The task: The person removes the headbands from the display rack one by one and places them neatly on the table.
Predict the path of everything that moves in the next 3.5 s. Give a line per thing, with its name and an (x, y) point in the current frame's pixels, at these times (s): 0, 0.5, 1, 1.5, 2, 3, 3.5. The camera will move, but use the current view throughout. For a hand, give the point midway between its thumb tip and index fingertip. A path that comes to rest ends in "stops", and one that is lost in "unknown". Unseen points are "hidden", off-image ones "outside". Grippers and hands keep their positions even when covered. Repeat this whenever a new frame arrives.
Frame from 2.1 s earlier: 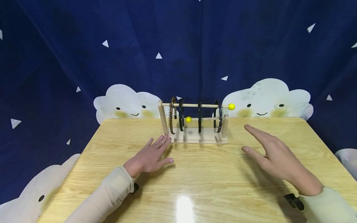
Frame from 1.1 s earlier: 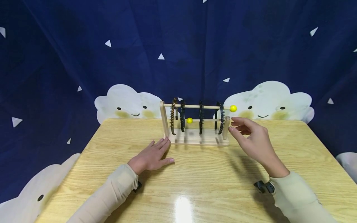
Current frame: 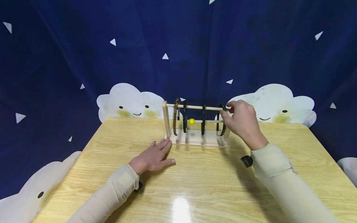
black fine-toothed headband: (224, 108) (225, 108) (227, 107) (228, 104) (230, 98) (238, 84) (247, 76)
right hand: (226, 109) (226, 110) (229, 109) (229, 106) (233, 101) (243, 89) (253, 83)

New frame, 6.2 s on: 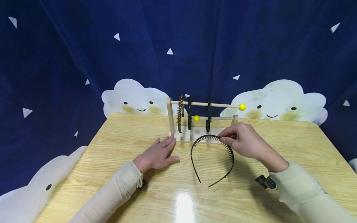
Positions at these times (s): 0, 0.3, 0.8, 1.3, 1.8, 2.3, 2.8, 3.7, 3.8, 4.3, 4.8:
black fine-toothed headband: (215, 137) (210, 141) (205, 146) (203, 148) (201, 149) stops
right hand: (221, 139) (216, 143) (210, 147) (208, 149) (206, 149) (205, 151) (205, 152) (209, 143) (210, 140) (214, 128) (213, 119)

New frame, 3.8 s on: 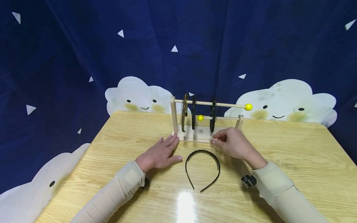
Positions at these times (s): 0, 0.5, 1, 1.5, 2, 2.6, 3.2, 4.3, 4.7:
black wide-toothed headband: (214, 105) (214, 105) (214, 105) (214, 105) (213, 104) (215, 101) (216, 97) (221, 84) (225, 78)
right hand: (214, 140) (219, 129) (217, 120) (215, 106) (213, 105) (217, 103) (219, 100) (223, 89) (228, 83)

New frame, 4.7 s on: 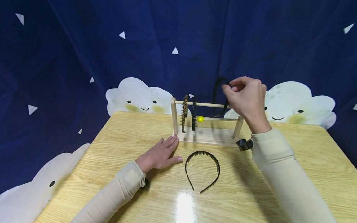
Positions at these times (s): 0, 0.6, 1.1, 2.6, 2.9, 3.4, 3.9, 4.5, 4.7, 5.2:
black wide-toothed headband: (225, 79) (232, 72) (239, 68) (261, 88) (261, 97) (255, 112) (249, 123) (246, 132) (246, 135) (242, 141)
right hand: (228, 85) (235, 79) (242, 76) (268, 97) (270, 105) (265, 117) (258, 126) (253, 134) (253, 137) (249, 144)

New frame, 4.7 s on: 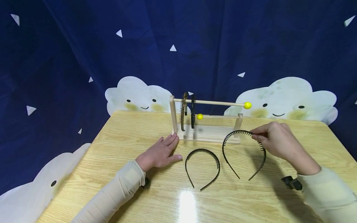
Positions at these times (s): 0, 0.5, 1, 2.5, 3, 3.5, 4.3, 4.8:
black wide-toothed headband: (245, 132) (242, 139) (241, 140) (239, 145) stops
right hand: (253, 135) (248, 141) (247, 143) (245, 147) (244, 148) (244, 149) (247, 138) (241, 133)

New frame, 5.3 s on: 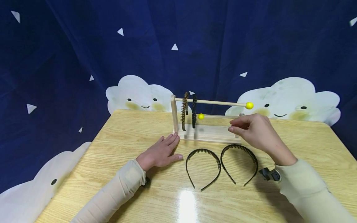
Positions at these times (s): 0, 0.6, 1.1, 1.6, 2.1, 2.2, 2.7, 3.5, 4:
black headband: (194, 101) (194, 101) (194, 101) (194, 101) (195, 99) (196, 98) (200, 95) (206, 88) (211, 79)
right hand: (230, 127) (216, 116) (203, 107) (196, 101) (195, 100) (196, 100) (200, 97) (207, 91) (213, 84)

